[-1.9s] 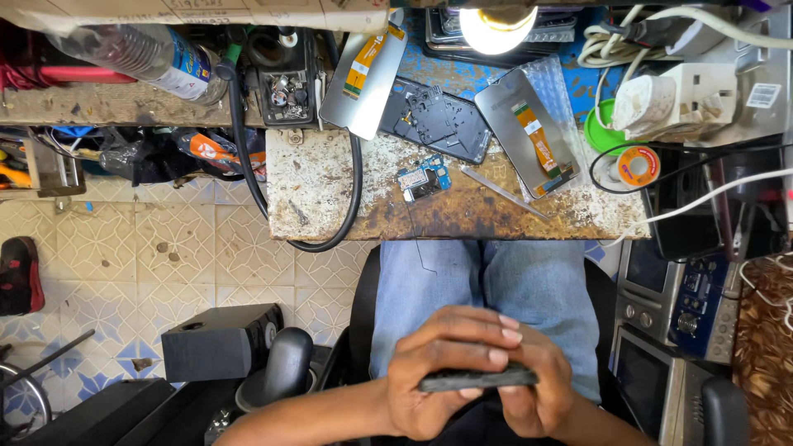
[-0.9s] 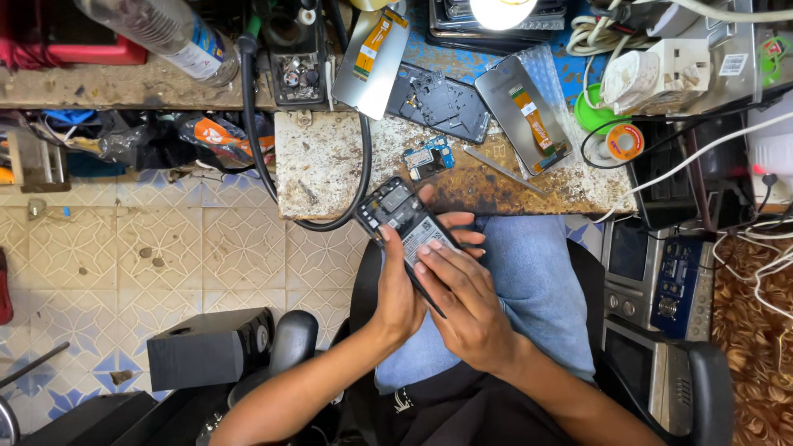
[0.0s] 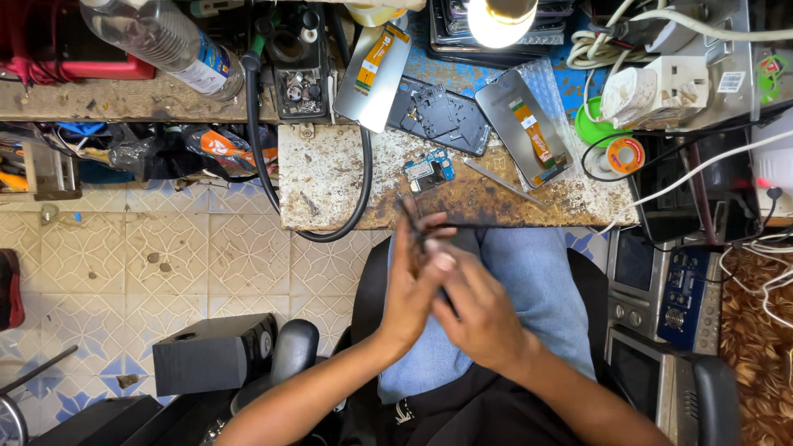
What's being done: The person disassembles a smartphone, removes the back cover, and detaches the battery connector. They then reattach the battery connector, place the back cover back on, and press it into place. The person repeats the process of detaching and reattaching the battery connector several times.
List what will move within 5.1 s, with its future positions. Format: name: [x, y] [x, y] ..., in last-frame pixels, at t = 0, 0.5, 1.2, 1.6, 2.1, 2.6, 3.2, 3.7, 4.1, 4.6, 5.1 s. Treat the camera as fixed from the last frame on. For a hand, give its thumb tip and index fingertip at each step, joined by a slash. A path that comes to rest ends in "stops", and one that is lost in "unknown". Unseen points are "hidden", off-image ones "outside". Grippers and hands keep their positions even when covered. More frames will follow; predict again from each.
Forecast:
opened black smartphone body with battery: [419, 235] [352, 231] [363, 229] [395, 245] [423, 265] [433, 281] [435, 280] [438, 275] [432, 290] [433, 284] [412, 264]
small blue circuit board: [429, 170] [420, 172] [435, 182] [441, 242] [449, 256] [431, 249] [423, 254] [419, 251] [425, 259] [425, 251] [403, 228]
left hand: [450, 265]/[406, 207] [312, 234]/[356, 175] [310, 229]/[378, 177] [349, 227]/[418, 197] [377, 228]/[471, 228] [391, 242]/[485, 252] [397, 240]/[485, 274] [401, 237]/[466, 250] [445, 274]/[465, 290] [442, 261]/[472, 267] [368, 241]/[432, 211]
right hand: [426, 295]/[427, 264] [443, 193]/[427, 159] [461, 199]/[464, 182] [464, 240]/[450, 230] [467, 260]/[454, 248] [441, 246]/[436, 221] [419, 254]/[413, 229] [422, 243]/[407, 226] [448, 251]/[443, 218] [472, 238]/[465, 206] [404, 322]/[412, 276]

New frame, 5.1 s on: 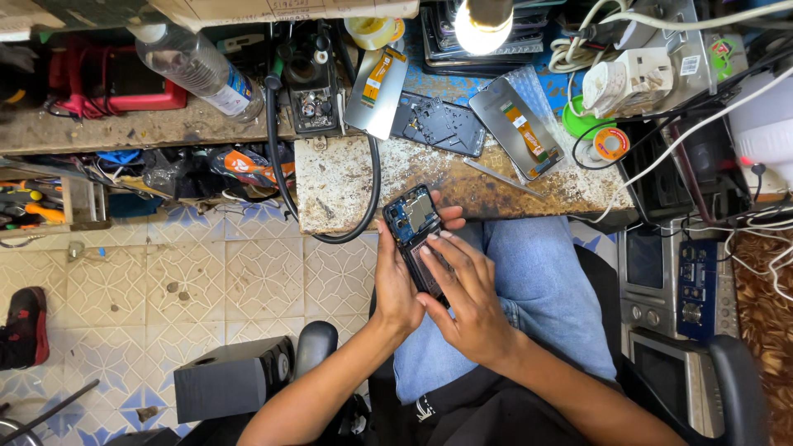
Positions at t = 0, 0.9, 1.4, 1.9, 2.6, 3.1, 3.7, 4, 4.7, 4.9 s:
opened black smartphone body with battery: [420, 248] [451, 242] [445, 240] [444, 244] [445, 243] [436, 239] [435, 239] [434, 239] [424, 233] [423, 231]
phone display panel with orange flex cable: [517, 129] [517, 129] [512, 128] [511, 130] [517, 132] [566, 257] [540, 230] [508, 222] [541, 232] [536, 232]
left hand: [380, 229]/[436, 202] [431, 227]/[432, 220] [423, 219]/[422, 217] [424, 221]/[420, 216] [419, 225]/[426, 218] [404, 222]/[409, 212] [401, 226]/[406, 220] [400, 235]/[404, 227] [387, 230]/[392, 223] [387, 235]/[391, 227]
right hand: [416, 301]/[421, 257] [473, 252]/[464, 233] [517, 169]/[545, 126] [518, 164]/[550, 125] [537, 137]/[537, 140] [585, 270]/[556, 276] [546, 278]/[527, 216] [497, 271]/[513, 211] [515, 274]/[540, 218] [511, 275]/[537, 221]

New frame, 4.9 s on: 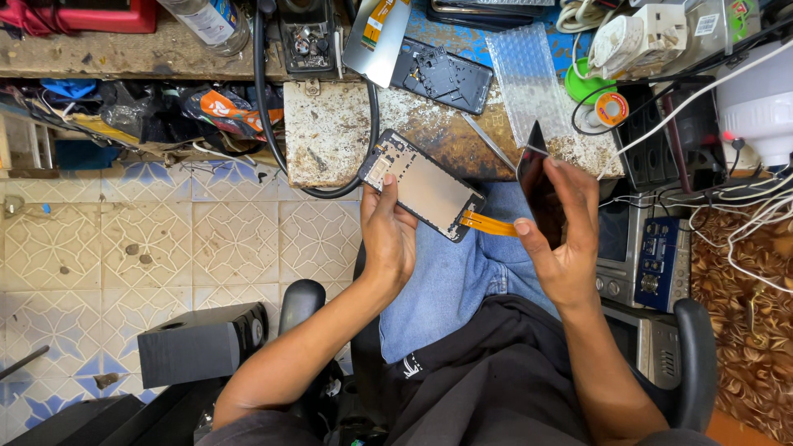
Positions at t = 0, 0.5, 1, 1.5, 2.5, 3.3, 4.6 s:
phone display panel with orange flex cable: [540, 188] [524, 184] [510, 178] [484, 180] [469, 173] [441, 169] [436, 166]
right hand: [521, 226]/[551, 171] [499, 224]/[539, 165] [486, 218]/[532, 163] [473, 220]/[503, 158] [450, 208]/[496, 145] [429, 208]/[476, 146] [427, 204]/[482, 146]

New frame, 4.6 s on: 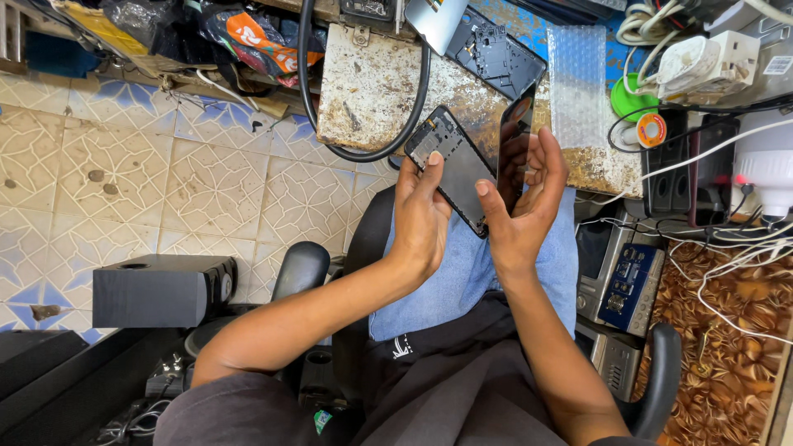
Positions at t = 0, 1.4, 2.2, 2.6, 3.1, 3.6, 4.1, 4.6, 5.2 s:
opened black smartphone body with battery: [452, 170] [457, 165] [471, 167] [469, 170] [471, 169] [465, 173] [470, 170] [465, 199] [465, 185]
phone display panel with orange flex cable: [517, 149] [479, 162] [480, 164] [475, 167] [473, 168] [465, 171] [471, 169] [463, 202] hidden
left hand: [431, 166]/[436, 166] [425, 158]/[450, 143] [447, 161]/[461, 131] [442, 166]/[454, 138] [427, 173]/[442, 157] [415, 164]/[432, 150] [421, 154]/[439, 132] [384, 133]/[448, 169] [451, 147]/[487, 116]
right hand: [479, 188]/[551, 139] [453, 201]/[492, 153] [461, 202]/[488, 154] [461, 210]/[484, 158] [500, 205]/[529, 162] [511, 229]/[517, 195] [517, 228]/[515, 205] [502, 251]/[508, 235] [467, 263]/[473, 251]

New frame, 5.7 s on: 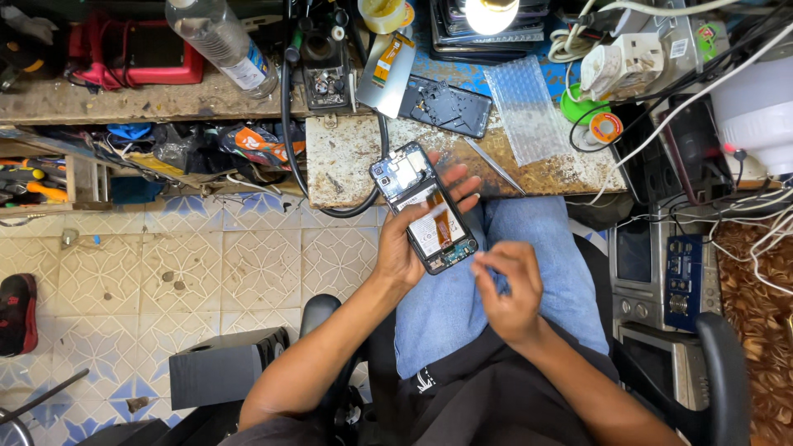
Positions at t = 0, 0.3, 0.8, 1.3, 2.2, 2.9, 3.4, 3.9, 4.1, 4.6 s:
opened black smartphone body with battery: [424, 208] [427, 209] [427, 209] [425, 210] [444, 223] [447, 228] [444, 226] [442, 225] stops
small blue circuit board: [403, 171] [409, 172] [410, 173] [410, 175] [436, 187] [441, 193] [437, 191] [436, 191] [435, 191] [425, 188]
left hand: [434, 212]/[439, 161] [439, 217]/[447, 164] [442, 216]/[447, 165] [441, 215]/[445, 166] [459, 220]/[482, 210] [450, 208]/[461, 209] [450, 200]/[456, 205] [444, 205]/[451, 203] [444, 202]/[451, 198] [430, 208]/[443, 207]
right hand: [478, 269]/[479, 257] [485, 255]/[480, 238] [469, 251]/[478, 240] [467, 253]/[464, 248] [501, 221]/[499, 209] [483, 216]/[459, 217] [464, 222]/[469, 205] [470, 225]/[470, 203] [474, 235]/[467, 202] [481, 231]/[482, 205]

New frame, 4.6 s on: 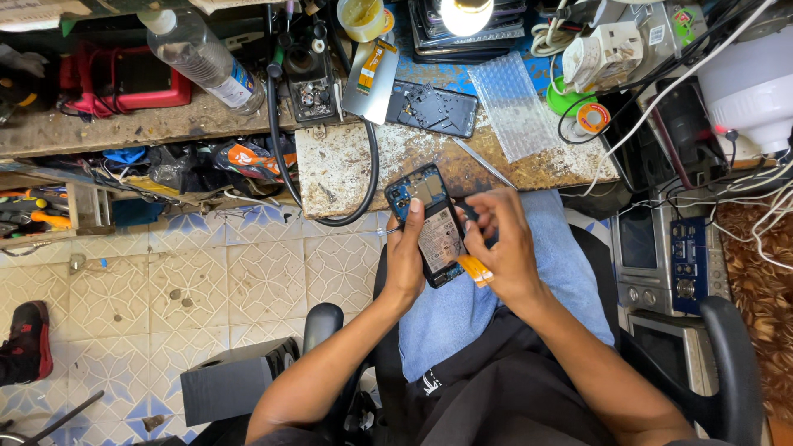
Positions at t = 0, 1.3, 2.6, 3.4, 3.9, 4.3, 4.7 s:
opened black smartphone body with battery: [429, 225] [426, 224] [428, 225] [445, 233] [455, 241] stops
small blue circuit board: [415, 192] [412, 194] [411, 191] [435, 201] [449, 211] stops
left hand: [421, 211]/[434, 209] [428, 216]/[435, 208] [418, 207]/[430, 207] [456, 228]/[450, 210] [471, 241]/[465, 215] [461, 237]/[462, 221] [462, 237]/[465, 222]
right hand: [474, 230]/[473, 204] [462, 237]/[467, 232] [492, 235]/[486, 212] [459, 237]/[484, 193] [474, 223]/[465, 206] [472, 226]/[462, 208] [470, 226]/[461, 199]

